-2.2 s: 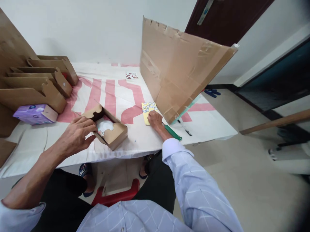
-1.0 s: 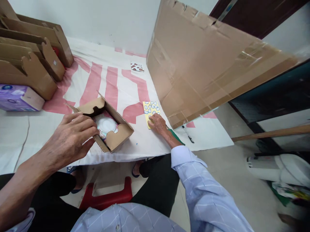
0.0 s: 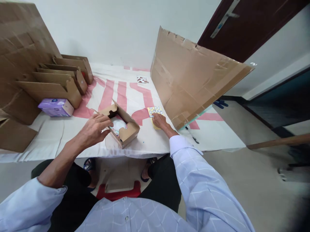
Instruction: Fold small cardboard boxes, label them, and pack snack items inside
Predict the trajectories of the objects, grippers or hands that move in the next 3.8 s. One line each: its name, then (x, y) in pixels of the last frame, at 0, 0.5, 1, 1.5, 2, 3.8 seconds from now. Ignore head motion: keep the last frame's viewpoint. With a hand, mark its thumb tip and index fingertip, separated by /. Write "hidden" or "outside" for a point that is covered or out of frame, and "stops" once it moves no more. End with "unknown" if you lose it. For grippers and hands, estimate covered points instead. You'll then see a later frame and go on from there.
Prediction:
small cardboard box: (120, 126) (118, 128) (113, 131) (111, 130) (110, 132) (109, 140)
white and teal soft pack: (118, 125) (118, 125) (118, 125) (118, 125) (111, 131) (89, 71)
left hand: (109, 128)/(112, 129) (103, 131)/(108, 131) (112, 135)/(113, 138) (107, 136)/(106, 121) (99, 139)/(90, 118) unknown
right hand: (154, 118)/(151, 117) (130, 122)/(130, 116) (114, 136)/(119, 139) (125, 134)/(125, 130) (122, 135)/(118, 131) (114, 70)/(106, 66)

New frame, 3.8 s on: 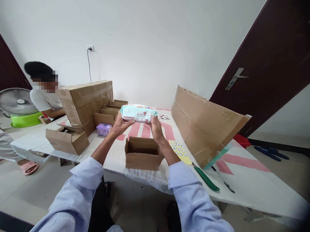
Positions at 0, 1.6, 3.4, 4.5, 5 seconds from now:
small cardboard box: (143, 154) (143, 154) (142, 151) (129, 134) (124, 127)
white and teal soft pack: (139, 113) (141, 122) (102, 134) (109, 120) (113, 113)
right hand: (153, 115)/(147, 111) (151, 126)/(150, 115) (151, 159)/(159, 142) unknown

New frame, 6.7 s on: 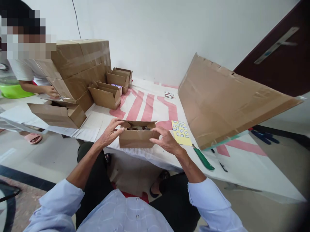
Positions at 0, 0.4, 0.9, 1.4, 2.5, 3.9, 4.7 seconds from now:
Super Meal snack pouch: (138, 128) (138, 128) (138, 128) (141, 133) (143, 129) stops
left hand: (124, 127)/(126, 123) (127, 135)/(127, 120) (126, 134)/(129, 120) (129, 138)/(127, 123) (128, 131)/(128, 136) (131, 127)/(129, 132) (129, 132)/(131, 134)
right hand: (151, 137)/(150, 133) (149, 145)/(149, 145) (152, 135)/(148, 131) (155, 133)/(154, 135) (158, 138)/(158, 131) (139, 157)/(138, 164) (145, 134)/(147, 136)

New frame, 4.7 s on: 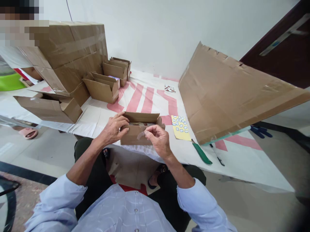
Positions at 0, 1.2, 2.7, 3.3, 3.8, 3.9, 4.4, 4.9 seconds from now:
small cardboard box: (139, 129) (142, 127) (143, 131) (144, 134) stops
Super Meal snack pouch: (139, 124) (139, 124) (149, 120) (158, 112) (156, 100) (157, 97) (149, 89) (144, 95)
left hand: (128, 128)/(130, 129) (135, 135)/(131, 133) (137, 142)/(131, 113) (148, 116)/(143, 113) (145, 106)/(137, 106) (146, 103)/(137, 103) (142, 92)/(136, 93) (139, 103)/(135, 97)
right hand: (144, 130)/(147, 131) (144, 133)/(143, 134) (154, 120)/(160, 119) (168, 113)/(174, 111) (171, 111)/(165, 110) (173, 107)/(166, 108) (161, 94)/(161, 88) (156, 101)/(156, 92)

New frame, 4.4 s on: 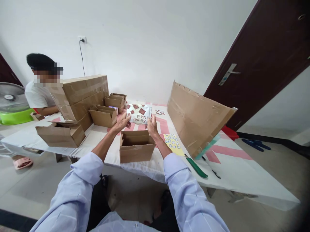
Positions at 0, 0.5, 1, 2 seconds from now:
Super Meal snack pouch: (139, 114) (136, 119) (137, 112) (124, 90)
left hand: (134, 116)/(130, 118) (133, 125)/(130, 121) (133, 119)/(130, 115) (112, 102)/(110, 95)
right hand: (148, 117)/(148, 113) (145, 122)/(145, 116) (147, 118)/(147, 110) (141, 107)/(141, 94)

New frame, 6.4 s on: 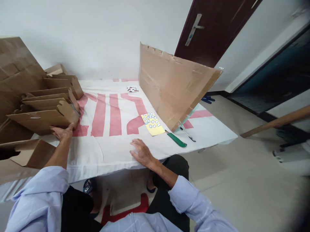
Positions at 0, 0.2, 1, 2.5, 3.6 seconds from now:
small cardboard box: (23, 161) (23, 161) outside (17, 210) (18, 205)
right hand: (130, 151)/(127, 144) (144, 142)/(142, 138) (103, 146)/(105, 136) (98, 151)/(94, 148) (96, 146)/(97, 152)

